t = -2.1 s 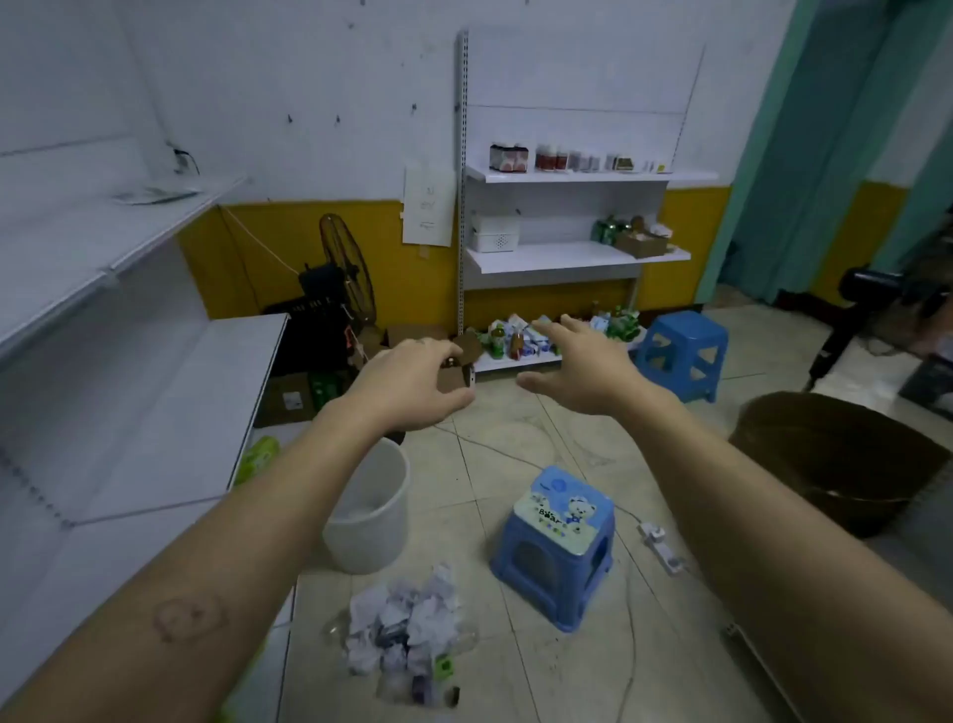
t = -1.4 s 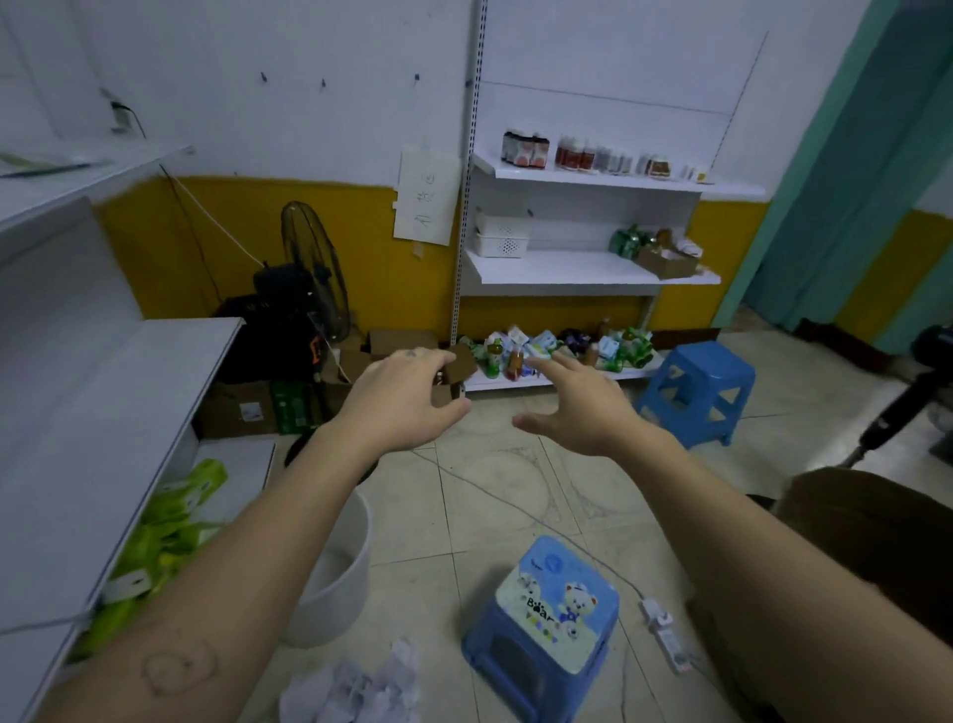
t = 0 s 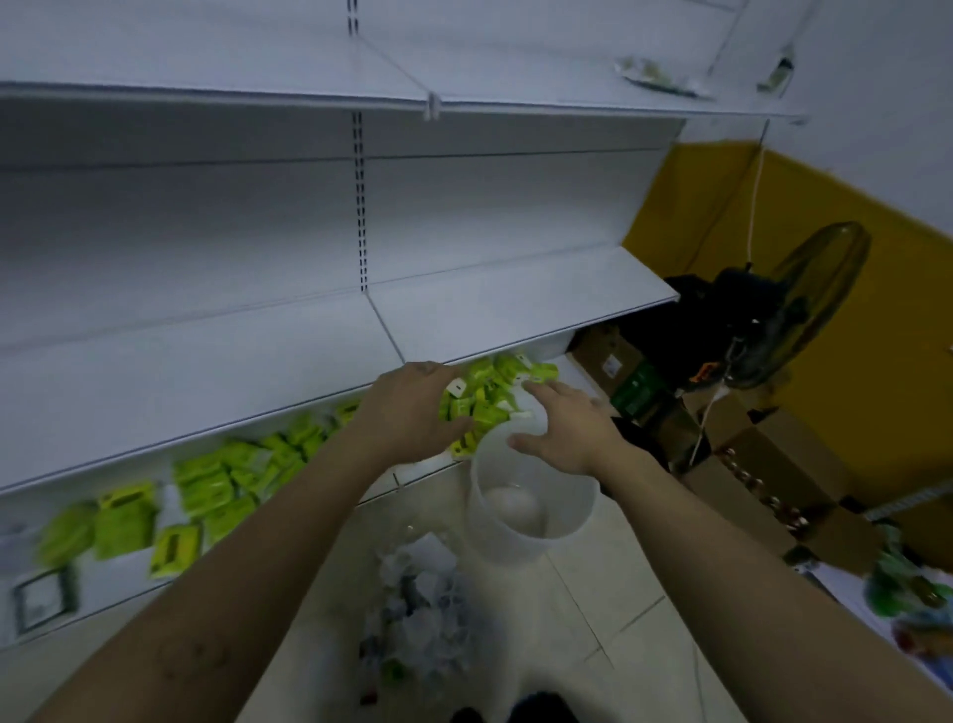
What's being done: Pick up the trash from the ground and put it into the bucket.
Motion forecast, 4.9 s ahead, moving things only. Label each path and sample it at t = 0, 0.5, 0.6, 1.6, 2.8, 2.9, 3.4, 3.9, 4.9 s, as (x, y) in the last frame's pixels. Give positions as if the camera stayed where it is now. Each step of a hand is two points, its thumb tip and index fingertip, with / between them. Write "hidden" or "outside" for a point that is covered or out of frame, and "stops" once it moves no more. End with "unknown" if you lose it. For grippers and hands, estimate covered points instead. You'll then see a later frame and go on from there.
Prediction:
crumpled white tissue: hidden hidden hidden hidden (429, 619) (426, 619) (431, 594) (459, 598) (519, 498)
white plastic grid tray: hidden hidden hidden (515, 657) (447, 592) (446, 594) (462, 599) (514, 567) (549, 504)
left hand: (472, 416)/(462, 365) (493, 428)/(476, 381) (498, 433)/(476, 392) (503, 622)/(479, 586) (425, 631)/(408, 615) (421, 629)/(410, 622) (421, 609)/(418, 601) (454, 584)/(439, 595) (526, 509)/(509, 485)
right hand: (506, 435)/(525, 376) (519, 426)/(518, 367) (527, 430)/(520, 375) (507, 616)/(497, 564) (450, 588)/(464, 573) (450, 587)/(462, 577) (466, 597)/(469, 599) (510, 547)/(510, 547) (546, 491)/(551, 479)

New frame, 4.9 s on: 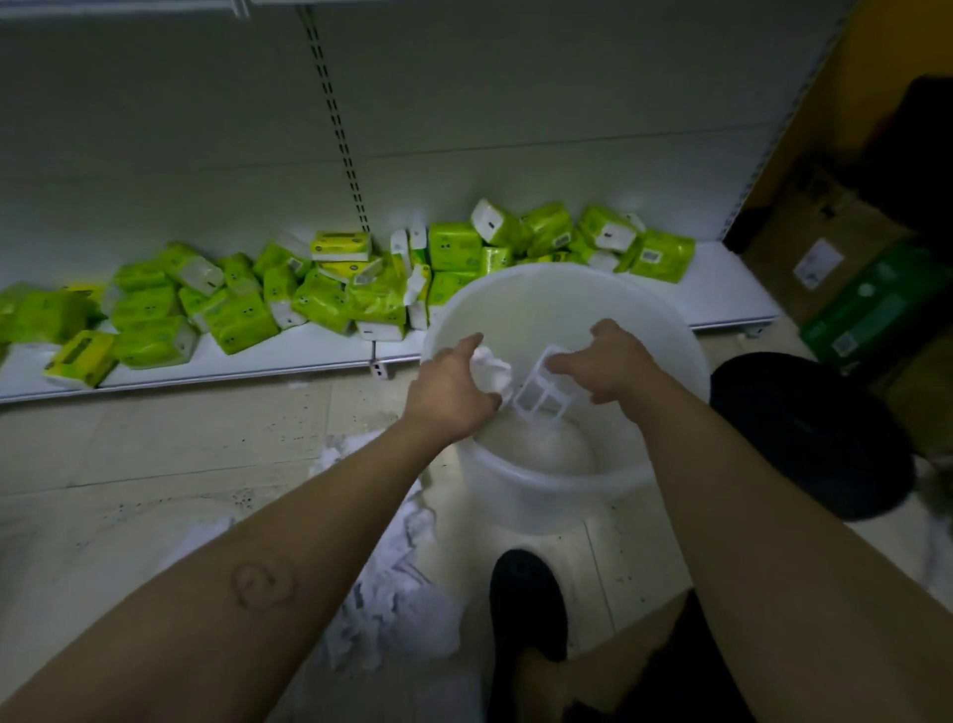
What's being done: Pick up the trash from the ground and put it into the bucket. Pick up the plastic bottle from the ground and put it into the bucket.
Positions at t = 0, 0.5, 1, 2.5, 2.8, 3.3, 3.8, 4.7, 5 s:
white tissue scrap: hidden hidden hidden (324, 521) (347, 411) (501, 351) hidden hidden hidden
twisted white tissue: hidden hidden hidden (361, 506) (438, 393) (562, 337) (488, 424) hidden hidden
clear bottle with white cap: (270, 634) (270, 634) (270, 634) (270, 634) (270, 634) hidden hidden hidden (293, 589)
left hand: (497, 395)/(479, 341) (387, 520)/(361, 467) (369, 672)/(373, 626) (303, 545)/(306, 527) (331, 443)/(344, 422) (493, 299)/(496, 282) (424, 425)/(420, 383) (281, 625)/(274, 604) (309, 621)/(282, 605)
right hand: (549, 364)/(581, 354) (404, 432)/(412, 364) (398, 651)/(409, 614) (361, 518)/(373, 513) (455, 388)/(438, 379) (581, 331)/(582, 321) (483, 429)/(498, 365) (346, 630)/(356, 617) (326, 643)/(340, 623)

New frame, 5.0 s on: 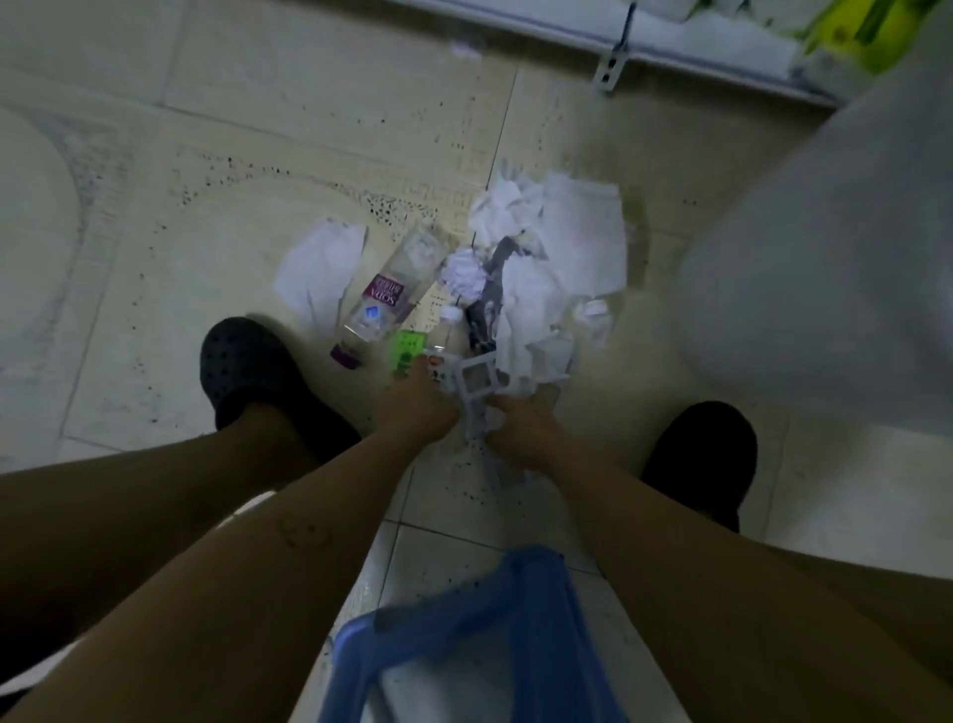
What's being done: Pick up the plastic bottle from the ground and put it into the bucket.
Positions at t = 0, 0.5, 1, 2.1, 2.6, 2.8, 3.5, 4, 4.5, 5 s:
clear bottle with white cap: (444, 350) (425, 362) (445, 318) hidden hidden hidden hidden hidden hidden hidden
long white tissue: (518, 340) (528, 350) (565, 395) outside hidden hidden hidden hidden hidden hidden
clear soda bottle with purple label: (389, 292) (389, 292) hidden hidden hidden hidden (405, 279) (402, 294) (393, 185) (662, 75)
white plastic grid tray: (479, 388) (479, 388) (479, 388) (479, 388) (479, 388) (479, 388) hidden hidden (487, 330) (896, 394)
left hand: (463, 396)/(428, 362) (449, 407)/(405, 370) (476, 387)/(407, 281) outside (823, 227)/(728, 69) (527, 324)/(463, 221) (397, 321)/(362, 284) (401, 325)/(361, 311) (379, 276)/(315, 248) (715, 272)/(607, 171)
right hand: (480, 426)/(488, 403) (522, 433)/(515, 423) (605, 413)/(624, 402) outside (886, 309)/outside (641, 388)/(673, 264) (463, 399)/(461, 365) (486, 367)/(489, 373) (527, 291)/(536, 306) outside

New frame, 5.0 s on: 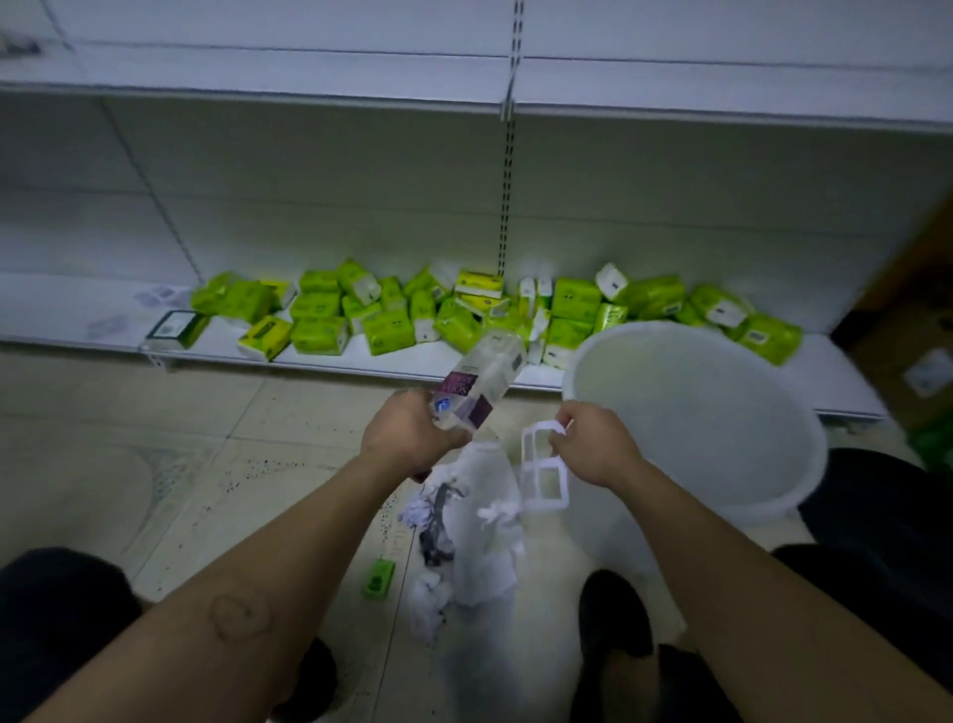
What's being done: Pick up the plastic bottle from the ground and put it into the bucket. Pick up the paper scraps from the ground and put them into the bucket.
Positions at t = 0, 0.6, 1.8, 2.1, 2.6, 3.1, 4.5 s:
clear soda bottle with purple label: (471, 391) (594, 380) (651, 483) stops
white plastic grid tray: (545, 465) (694, 427) hidden hidden hidden hidden hidden
crumpled white tissue: hidden hidden (494, 572) (494, 572) (491, 582) (480, 563) (631, 382)
small white tissue scrap: hidden hidden hidden (542, 579) (531, 587) (531, 595) (691, 392)
left hand: (471, 433)/(441, 413) (633, 397)/(588, 381) (478, 571)/(470, 556) (490, 595)/(490, 579) (483, 614)/(482, 598) (469, 592)/(463, 599) (621, 397)/(618, 373)
right hand: (556, 433)/(558, 436) (719, 406)/(721, 411) (511, 587)/(517, 592) (523, 607)/(534, 599) (517, 602)/(524, 604) (533, 617)/(536, 624) (693, 391)/(708, 363)

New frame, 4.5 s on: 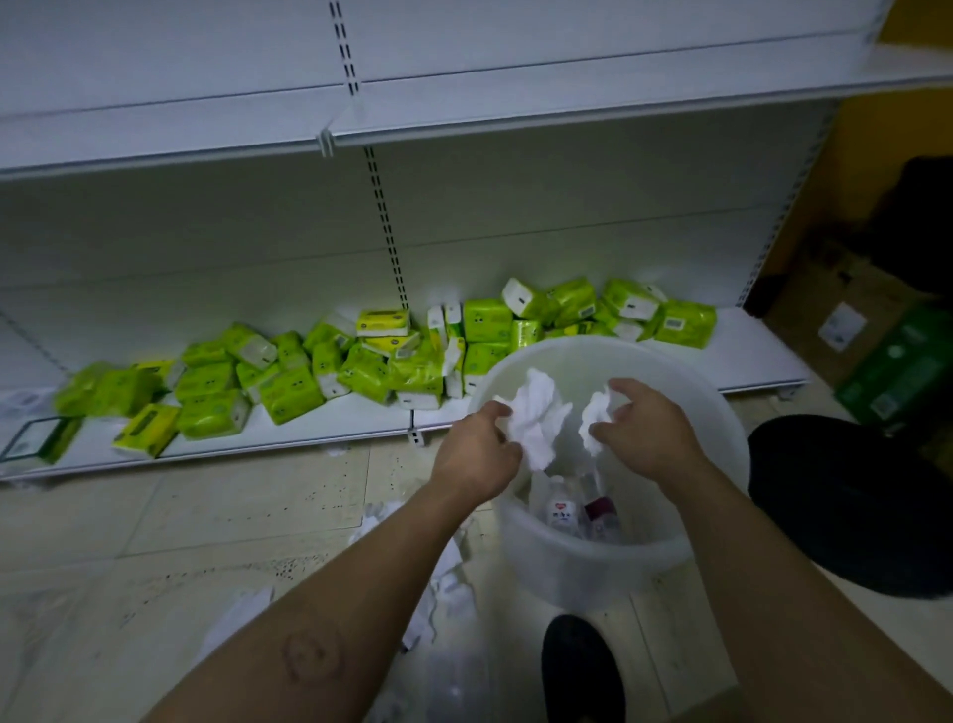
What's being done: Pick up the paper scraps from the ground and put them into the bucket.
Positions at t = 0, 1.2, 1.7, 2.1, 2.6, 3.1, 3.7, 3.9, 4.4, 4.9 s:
small green carton: (311, 679) (311, 679) (316, 675) (309, 675) (319, 582) (448, 459) hidden hidden hidden hidden
white plastic grid tray: (446, 673) (446, 673) (438, 676) (442, 705) (379, 615) (524, 471) hidden hidden hidden hidden
flat white tissue sheet: (235, 620) (235, 620) (235, 620) (235, 620) (235, 620) (235, 620) (235, 620) (235, 620) (235, 620) (218, 628)
left hand: (517, 446)/(512, 416) (313, 700)/(292, 668) (322, 693)/(293, 676) (320, 690)/(293, 686) (321, 607)/(306, 579) (450, 483)/(428, 462) (469, 501)/(442, 450) (369, 549)/(340, 500) (198, 659)/(173, 631) (254, 676)/(246, 657)
right hand: (590, 425)/(604, 386) (426, 697)/(455, 659) (427, 698)/(455, 663) (441, 688)/(451, 697) (386, 607)/(395, 604) (538, 459)/(538, 447) (517, 494)/(552, 420) (421, 572)/(444, 481) (296, 657)/(312, 609) (353, 657)/(371, 618)

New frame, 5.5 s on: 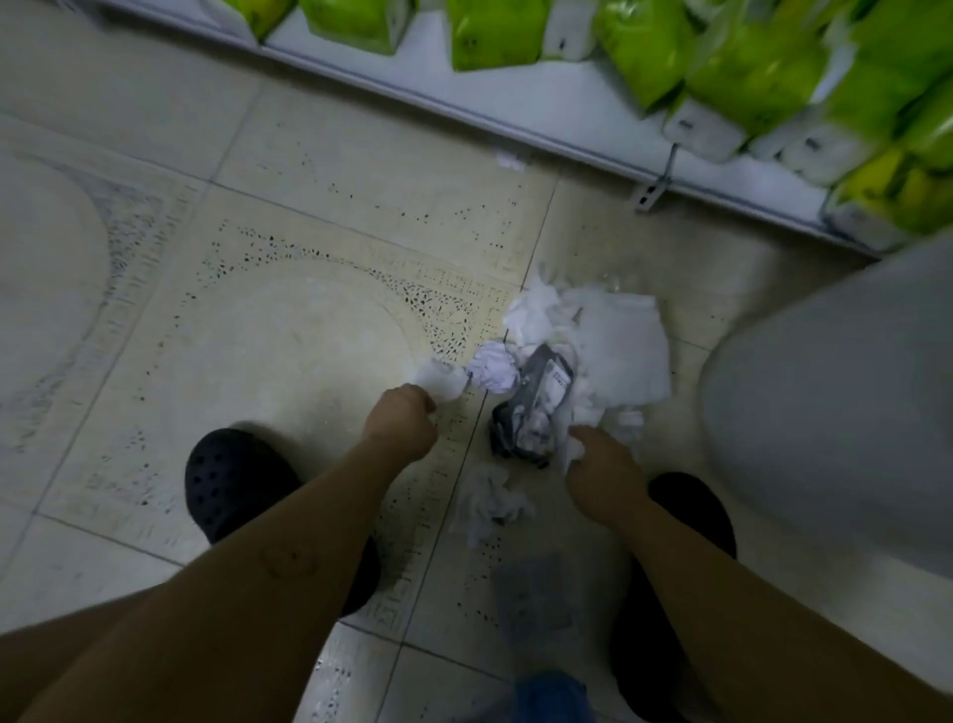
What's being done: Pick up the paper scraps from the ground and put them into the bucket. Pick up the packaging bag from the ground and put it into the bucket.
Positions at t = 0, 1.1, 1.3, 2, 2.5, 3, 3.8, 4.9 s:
flat white tissue sheet: (439, 380) outside outside hidden hidden hidden hidden hidden
torn white tissue: (578, 429) outside outside outside stops
gray packaging bag with label: (532, 405) (532, 405) (532, 405) (532, 405) (530, 401) (513, 416) (500, 408) (683, 292)
narrow white tissue scrap: hidden hidden hidden (568, 425) (568, 425) (568, 425) (560, 411) outside
left hand: (421, 421)/(428, 410) outside outside (622, 460)/(579, 363) (535, 446)/(509, 414) (497, 439)/(493, 434) (484, 417)/(478, 416) (789, 412)/(770, 413)
right hand: (562, 452)/(567, 446) outside outside (846, 440)/(828, 360) (576, 484)/(574, 477) (589, 493)/(587, 493) (525, 484)/(525, 437) outside

